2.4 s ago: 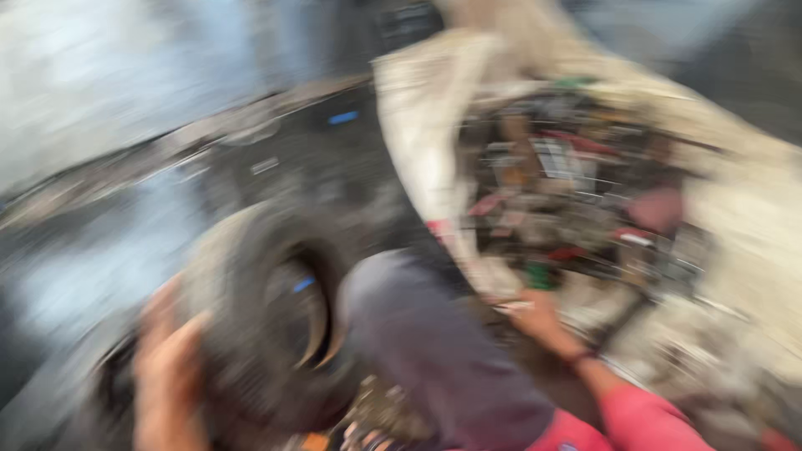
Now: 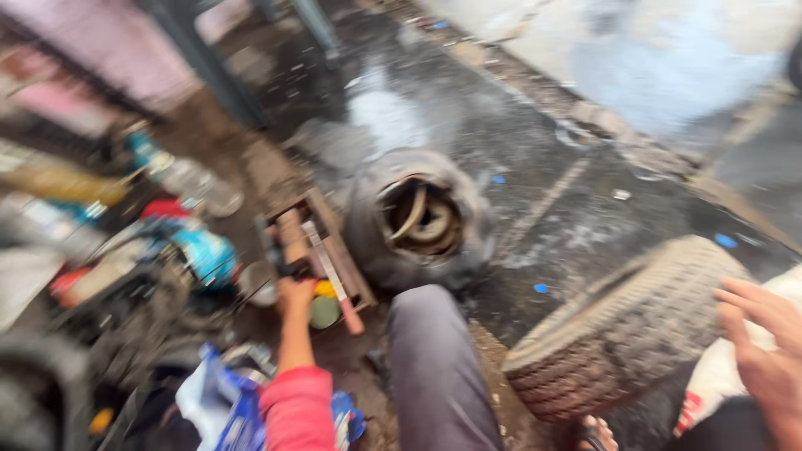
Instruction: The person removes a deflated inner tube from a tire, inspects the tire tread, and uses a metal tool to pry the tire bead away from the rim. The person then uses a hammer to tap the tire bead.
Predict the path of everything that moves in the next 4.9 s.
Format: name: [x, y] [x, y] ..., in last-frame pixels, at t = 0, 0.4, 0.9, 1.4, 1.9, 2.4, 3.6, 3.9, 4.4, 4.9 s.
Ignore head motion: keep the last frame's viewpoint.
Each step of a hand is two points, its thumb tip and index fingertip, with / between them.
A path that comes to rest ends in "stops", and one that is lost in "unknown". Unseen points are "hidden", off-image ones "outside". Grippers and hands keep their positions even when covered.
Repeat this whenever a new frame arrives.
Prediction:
small worn black tire: [627, 328] [621, 335] [617, 328] [595, 344] [560, 322] [539, 304] [531, 296] stops
large metal scissors: hidden hidden [271, 289] [567, 330] [646, 373] [598, 311] [582, 334] [599, 285] [587, 315] [568, 361]
left hand: [312, 271]/[296, 273] [295, 269]/[296, 281] [264, 277]/[267, 283] [570, 343]/[550, 346] [568, 301]/[549, 256] [517, 247]/[503, 213] [508, 235]/[495, 210] stops
right hand: [719, 308]/[721, 299] [694, 321]/[700, 312] [687, 309]/[694, 306] [666, 321]/[648, 292] [635, 320]/[624, 302] [561, 290]/[559, 265] [536, 314]/[531, 286] [562, 259]/[560, 228] [537, 299]/[530, 270] [529, 316]/[524, 282]

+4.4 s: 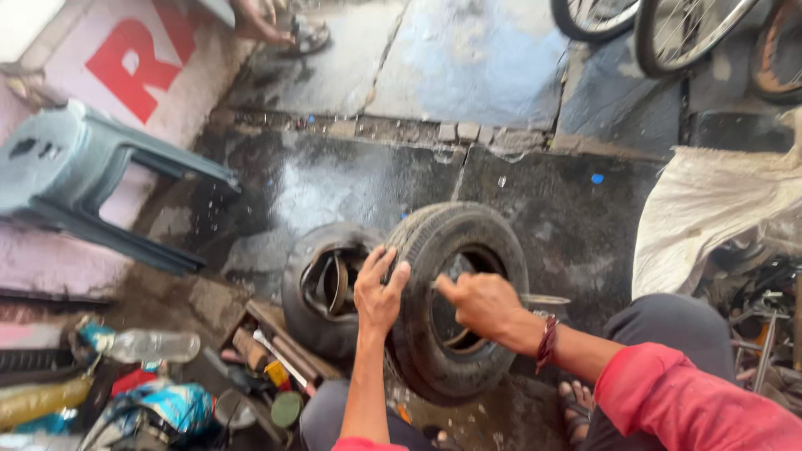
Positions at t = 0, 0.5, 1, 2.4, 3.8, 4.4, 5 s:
small worn black tire: [454, 302] [454, 302] [452, 306] [457, 303] [415, 331] [406, 320] [407, 325]
large metal scissors: [504, 296] [506, 343] [493, 285] [501, 277] [589, 276] [598, 272] [570, 293]
left hand: [406, 264]/[392, 247] [406, 263]/[391, 250] [408, 266]/[390, 254] [418, 270]/[401, 255] [366, 301]/[350, 266] [355, 271]/[336, 256] [347, 270]/[327, 268]
right hand: [459, 303]/[443, 281] [459, 320]/[441, 293] [433, 295]/[455, 297] [440, 291]/[455, 284] [519, 263]/[527, 262] [536, 275]/[530, 265] [516, 300]/[515, 296]

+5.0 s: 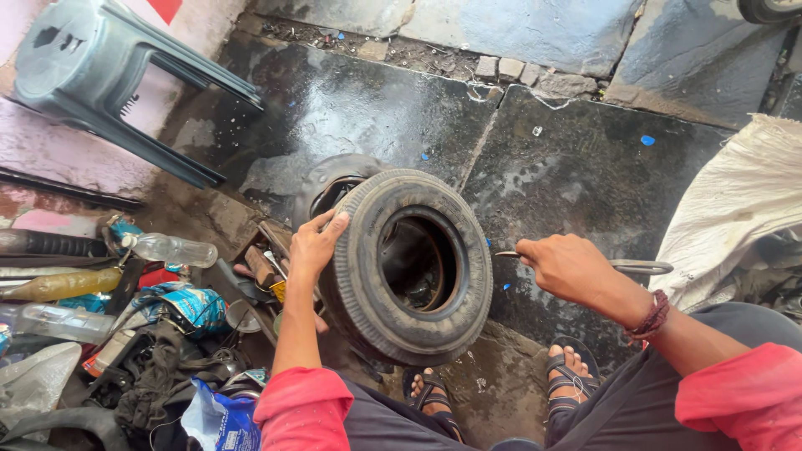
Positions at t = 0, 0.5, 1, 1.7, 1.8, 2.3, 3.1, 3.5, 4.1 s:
small worn black tire: [409, 267] [407, 269] [409, 266] [421, 268] [423, 271] stops
large metal scissors: [584, 261] [586, 268] [583, 267] [531, 256] [523, 258] [525, 272] [479, 247] [489, 247] [494, 253]
left hand: [354, 204]/[336, 199] [346, 206]/[334, 208] [355, 214]/[341, 197] [380, 222]/[366, 200] [389, 238]/[364, 203] [410, 277]/[382, 231] [385, 245]/[365, 210] [397, 245]/[375, 210] [393, 247]/[376, 212]
right hand: [525, 259]/[525, 255] [537, 279]/[529, 276] [533, 283]/[527, 281] [475, 258]/[476, 251] [469, 254]/[469, 246] [471, 260]/[468, 250] [425, 230]/[416, 214] [440, 231]/[432, 215] [451, 241]/[438, 220]

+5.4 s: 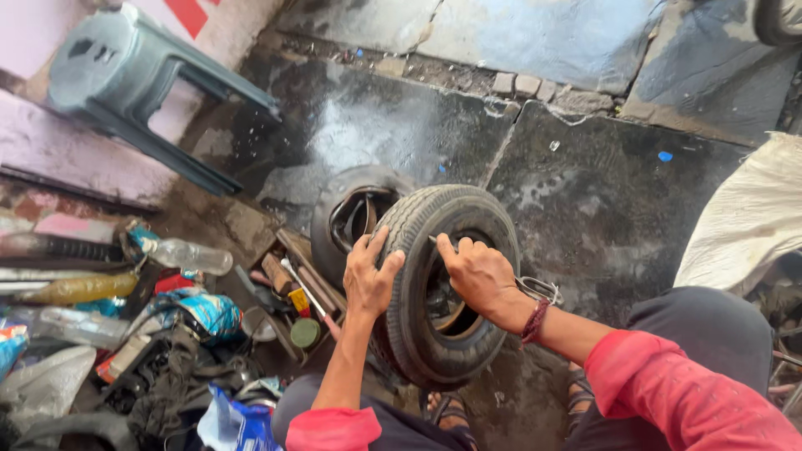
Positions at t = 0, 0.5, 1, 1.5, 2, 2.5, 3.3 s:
small worn black tire: [442, 286] [441, 285] [444, 286] [445, 287] [450, 289] [462, 294] [495, 302]
large metal scissors: [499, 269] [491, 268] [494, 258] [510, 258] [557, 236] [543, 223] hidden
left hand: [399, 253]/[383, 226] [387, 248]/[373, 225] [411, 258]/[388, 228] [412, 254]/[389, 225] [420, 258]/[396, 229] [459, 275]/[425, 235] [391, 255]/[395, 254]
right hand: [457, 265]/[442, 241] [429, 269]/[446, 272] [440, 268]/[458, 264] [447, 269]/[459, 258] [475, 234]/[491, 233] [493, 200]/[501, 190] [461, 251]/[468, 197]

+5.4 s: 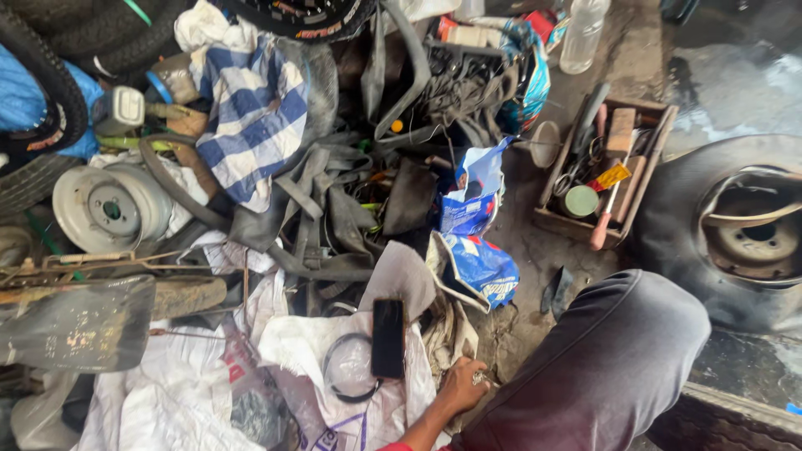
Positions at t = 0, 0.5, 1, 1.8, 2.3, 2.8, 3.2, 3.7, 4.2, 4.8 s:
small worn black tire: [733, 423] [733, 423] [733, 423] [761, 432] [711, 363] [724, 385] outside [719, 361] [713, 366] [721, 372]
black rubber sheet piece: [409, 198] [411, 191] [389, 144] outside [710, 424] [766, 437] outside [666, 380] [620, 358] [609, 362]
left hand: [498, 380]/[492, 358] [416, 216]/[413, 193] [385, 142]/[373, 140] outside [772, 382]/[794, 247] [779, 430]/outside [761, 432]/[781, 319] outside [703, 377]/[764, 285] [707, 389]/[774, 298]

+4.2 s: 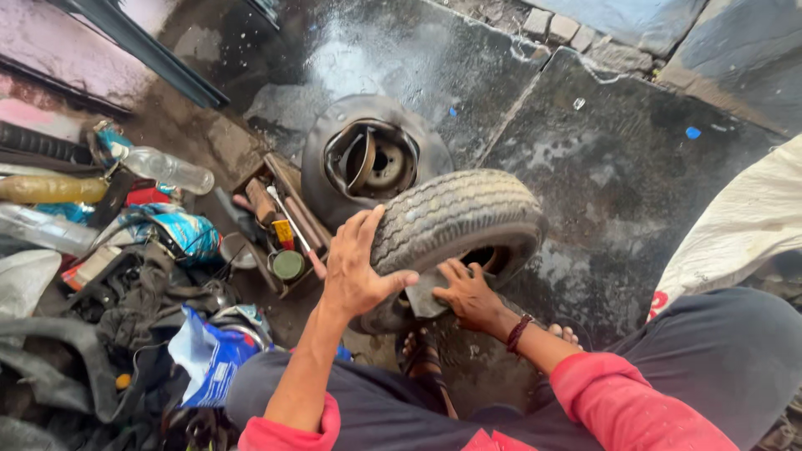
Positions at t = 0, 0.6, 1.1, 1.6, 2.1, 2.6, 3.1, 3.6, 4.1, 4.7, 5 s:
small worn black tire: [445, 244] [451, 243] [459, 251] [453, 246] [448, 242] [459, 256] [463, 289] [465, 238] [467, 241] [475, 275] [473, 264]
black rubber sheet piece: [426, 293] [429, 299] [431, 300] [445, 301] [450, 334] [495, 338] [468, 359] [439, 284] [448, 287] hidden hidden
left hand: [420, 280]/[377, 206] [427, 284]/[385, 208] [434, 296]/[394, 218] [426, 279]/[388, 209] [420, 268]/[391, 206] [465, 309]/[413, 225] [418, 353]/[377, 262] [448, 265]/[407, 183] [455, 268]/[413, 186] [474, 325]/[433, 232] [467, 308]/[424, 217]
right hand: [449, 303]/[423, 284] [448, 280]/[426, 270] [425, 283]/[402, 255] [470, 337]/[458, 274] [471, 326]/[458, 279] [502, 311]/[493, 308] [473, 334]/[458, 318] [426, 300]/[445, 272] [451, 288]/[443, 261] [455, 299]/[454, 280] [449, 307]/[450, 294]

